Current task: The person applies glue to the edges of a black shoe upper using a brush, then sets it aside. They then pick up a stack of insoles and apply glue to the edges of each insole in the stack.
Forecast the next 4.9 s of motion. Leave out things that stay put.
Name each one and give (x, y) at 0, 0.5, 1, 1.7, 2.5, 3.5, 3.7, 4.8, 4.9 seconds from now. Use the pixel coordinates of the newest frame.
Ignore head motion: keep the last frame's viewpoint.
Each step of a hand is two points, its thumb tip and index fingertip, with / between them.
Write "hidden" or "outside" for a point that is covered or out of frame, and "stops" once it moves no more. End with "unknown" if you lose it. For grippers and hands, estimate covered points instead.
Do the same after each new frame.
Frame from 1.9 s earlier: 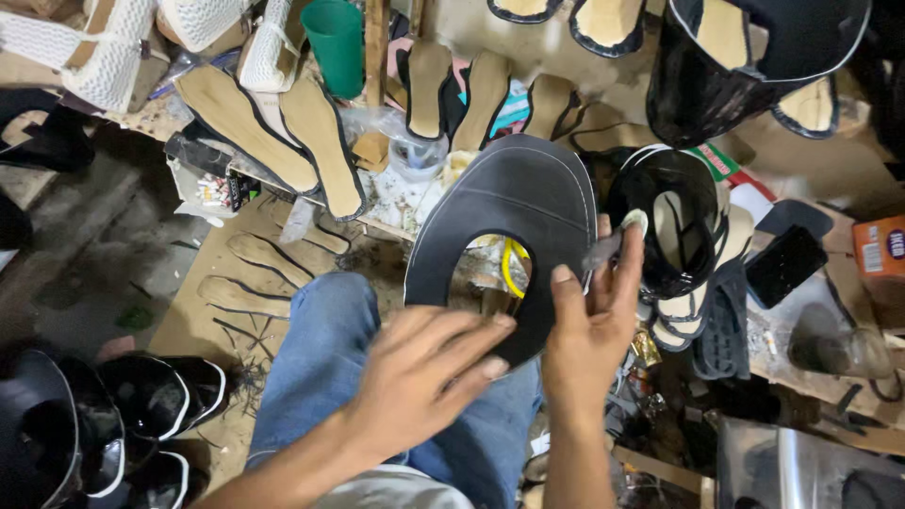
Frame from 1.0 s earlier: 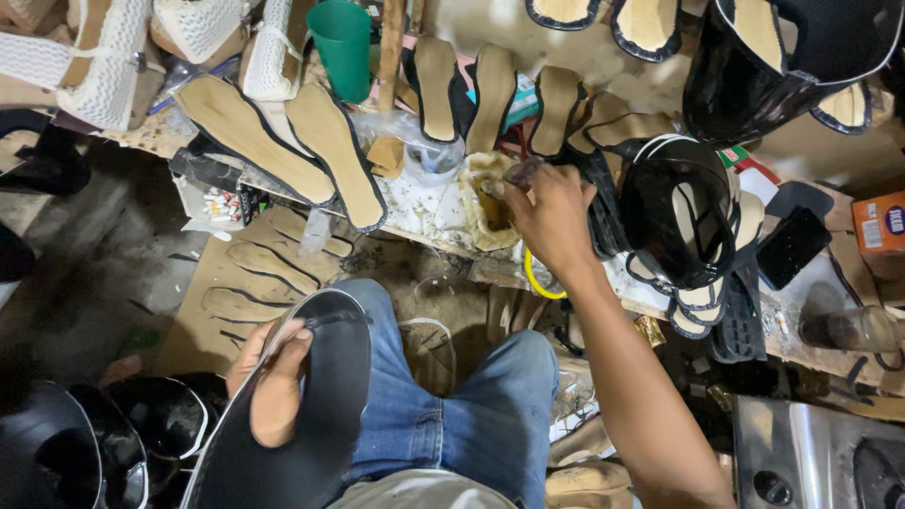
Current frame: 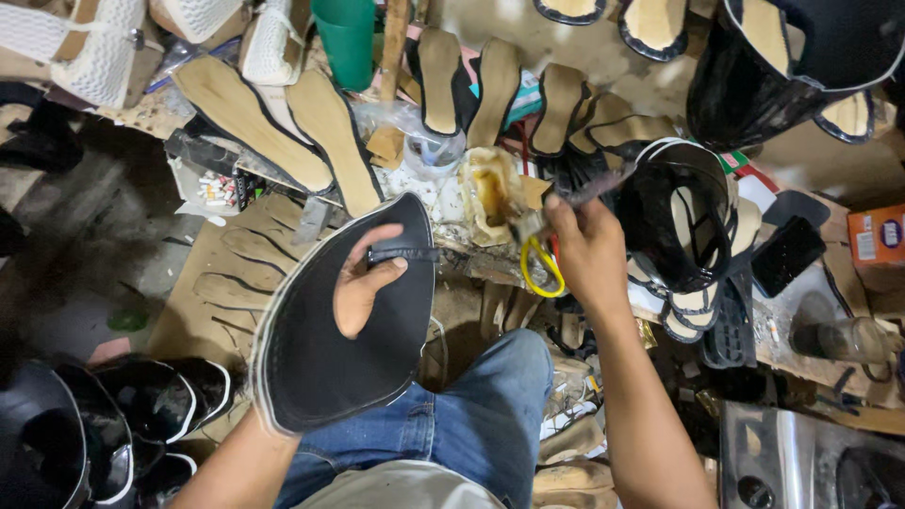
black shoe upper: (346, 339) (326, 318) (387, 333) (369, 349) (398, 332) (371, 367) (374, 354) (400, 333) (391, 330)
glue brush: (568, 202) (497, 267) (492, 280) (489, 285) (509, 281) (524, 177) (578, 180) (528, 271) (526, 267)
left hand: (404, 268)/(400, 233) (418, 267)/(413, 225) (407, 271)/(404, 237) (400, 276)/(392, 240) (407, 286)/(399, 242) (383, 285)/(366, 232) (394, 283)/(366, 222) (396, 256)/(370, 228) (381, 251)/(351, 212)
right hand: (560, 200)/(556, 206) (483, 280)/(487, 252) (486, 296)/(477, 275) (480, 300)/(470, 277) (484, 281)/(485, 261) (506, 195)/(519, 193) (553, 187)/(559, 203) (502, 277)/(500, 273) (499, 278)/(499, 262)

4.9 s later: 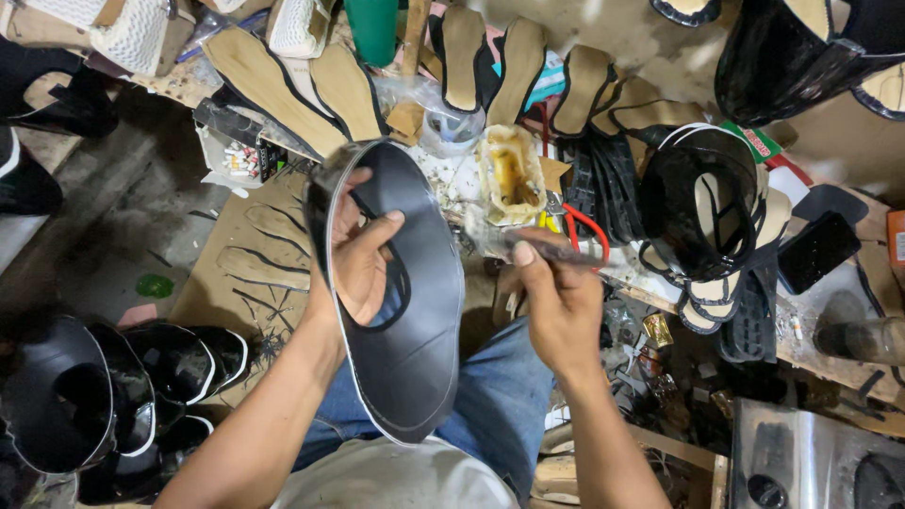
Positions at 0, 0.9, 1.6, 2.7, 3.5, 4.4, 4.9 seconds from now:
black shoe upper: (403, 304) (398, 279) (391, 264) (379, 244) (377, 239) (358, 285) (368, 274)
glue brush: (540, 247) (533, 159) (578, 189) (530, 251) (525, 246) (566, 144) (575, 221)
left hand: (396, 225)/(369, 186) (408, 274)/(396, 238) (404, 258)/(409, 239) (385, 224)/(383, 204) (392, 221)/(382, 197) (380, 258)/(356, 281) (422, 285)/(399, 303)
right hand: (513, 257)/(513, 241) (517, 173)/(532, 180) (567, 188)/(563, 206) (514, 262)/(510, 252) (509, 255)/(501, 243) (540, 163)/(553, 172) (531, 223)/(527, 200)

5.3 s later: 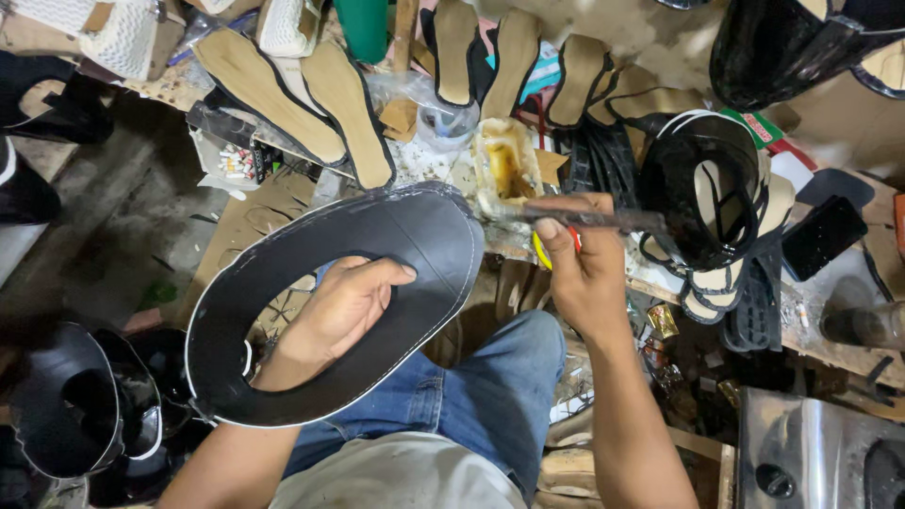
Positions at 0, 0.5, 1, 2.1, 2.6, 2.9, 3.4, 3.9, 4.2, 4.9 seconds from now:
black shoe upper: (346, 269) (333, 255) (324, 256) (418, 261) (380, 215) (413, 226) (378, 207) (372, 213) (377, 207) (356, 200)
glue brush: (573, 216) (549, 239) (521, 226) (566, 214) (546, 251) (517, 230) (532, 254) (510, 283) (492, 298) (492, 314)
left hand: (404, 274)/(388, 289) (384, 257)/(376, 271) (378, 257)/(375, 269) (427, 246)/(419, 271) (404, 204)/(390, 242) (439, 231)/(423, 251) (413, 227)/(386, 253) (393, 209)/(367, 240) (397, 218)/(388, 237) (373, 209)/(380, 188)
right hand: (531, 225)/(528, 211) (523, 250)/(514, 241) (512, 231)/(506, 221) (550, 218)/(536, 215) (518, 256)/(515, 245) (469, 264)/(513, 207) (514, 251)/(504, 255) (486, 291)/(483, 294) (475, 307)/(475, 293) (471, 328)/(458, 313)

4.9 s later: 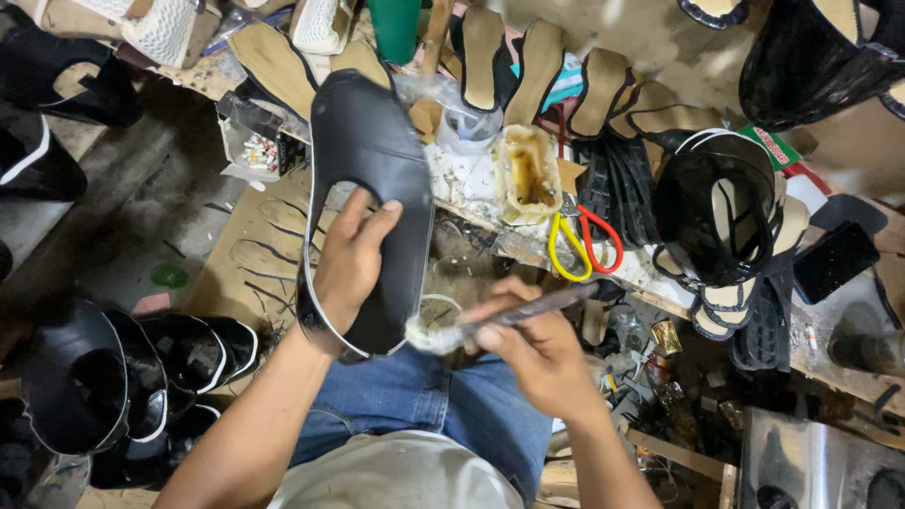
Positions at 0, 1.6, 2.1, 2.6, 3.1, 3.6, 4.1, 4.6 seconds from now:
black shoe upper: (375, 198) outside stops
black shoe upper: (714, 206) (718, 195) (767, 199) (593, 241) (459, 327) (332, 349) (368, 320) (371, 301)
glue brush: (506, 317) (729, 223) (792, 325) (721, 306) (588, 200) (614, 185) (549, 165) (619, 156)
right hand: (485, 328)/(472, 314) (682, 253)/(784, 236) (751, 309)/(856, 314) (697, 340)/(763, 309) (517, 257)/(574, 187) (579, 192)/(589, 183) (530, 175)/(547, 172) (592, 162)/(591, 178)

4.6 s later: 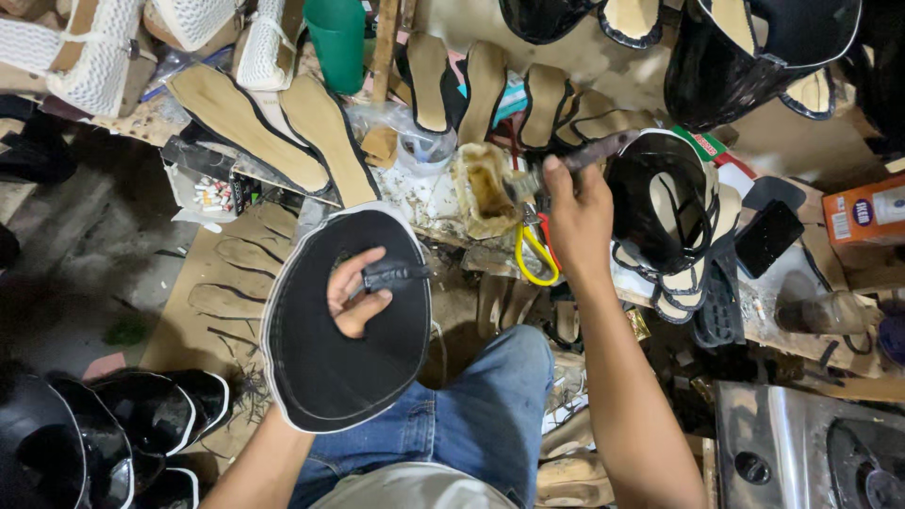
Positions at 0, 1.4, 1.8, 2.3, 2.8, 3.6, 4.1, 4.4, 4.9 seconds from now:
black shoe upper: (346, 332) (429, 327) (388, 364) (311, 326) (382, 352) (410, 337) (390, 353) (381, 343) (414, 317)
glue brush: (568, 164) (518, 303) (530, 284) (543, 252) (526, 156) (507, 250) (515, 259) (502, 256) (503, 252)
left hand: (387, 299)/(380, 257) (416, 285)/(414, 242) (408, 267)/(402, 234) (388, 266)/(365, 219) (390, 286)/(374, 238) (403, 271)/(396, 257) (392, 258)/(386, 243) (375, 248)/(371, 231) (404, 255)/(396, 247)
right hand: (544, 171)/(546, 186) (496, 289)/(501, 268) (496, 294)/(500, 286) (514, 254)/(518, 250) (508, 174)/(522, 181) (489, 257)/(484, 241) (489, 261)/(486, 248) (485, 269)/(483, 259) (463, 276)/(490, 235)

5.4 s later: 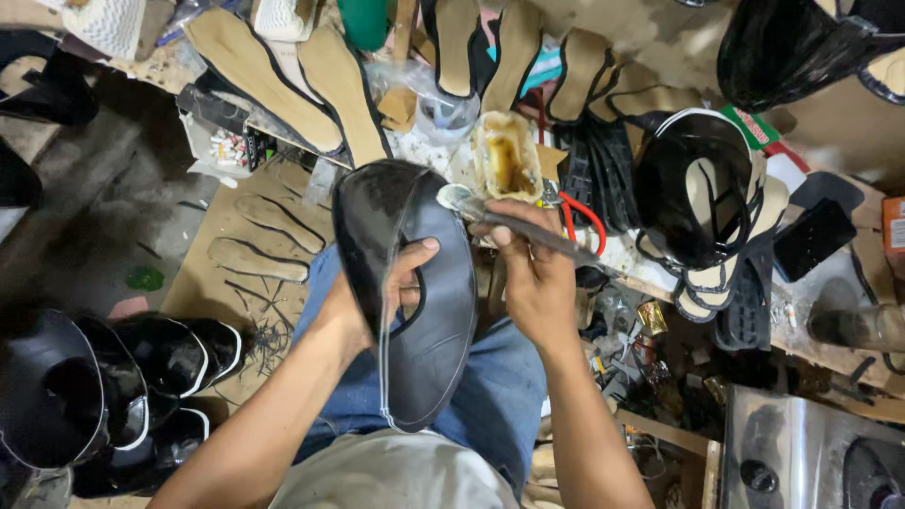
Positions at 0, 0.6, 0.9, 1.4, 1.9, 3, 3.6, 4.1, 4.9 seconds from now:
black shoe upper: (410, 290) (405, 271) (398, 255) (375, 242) (333, 240) (331, 228) (327, 244) (326, 243) (300, 245)
glue brush: (518, 226) (546, 231) (528, 232) (512, 212) (537, 144) (535, 229) (524, 150) (546, 180) (541, 216)
left hand: (431, 247)/(411, 249) (407, 216)/(400, 213) (392, 200)/(385, 196) (411, 223)/(406, 247) (375, 228)/(402, 232) (379, 208)/(395, 238) (396, 247)/(404, 250) (388, 248)/(403, 243) (372, 228)/(386, 223)
right hand: (502, 232)/(497, 213) (514, 233)/(512, 232) (507, 236)/(502, 230) (489, 231)/(510, 189) (522, 153)/(534, 155) (513, 243)/(506, 233) (513, 166)/(527, 166) (520, 189)/(513, 183) (511, 227)/(506, 229)

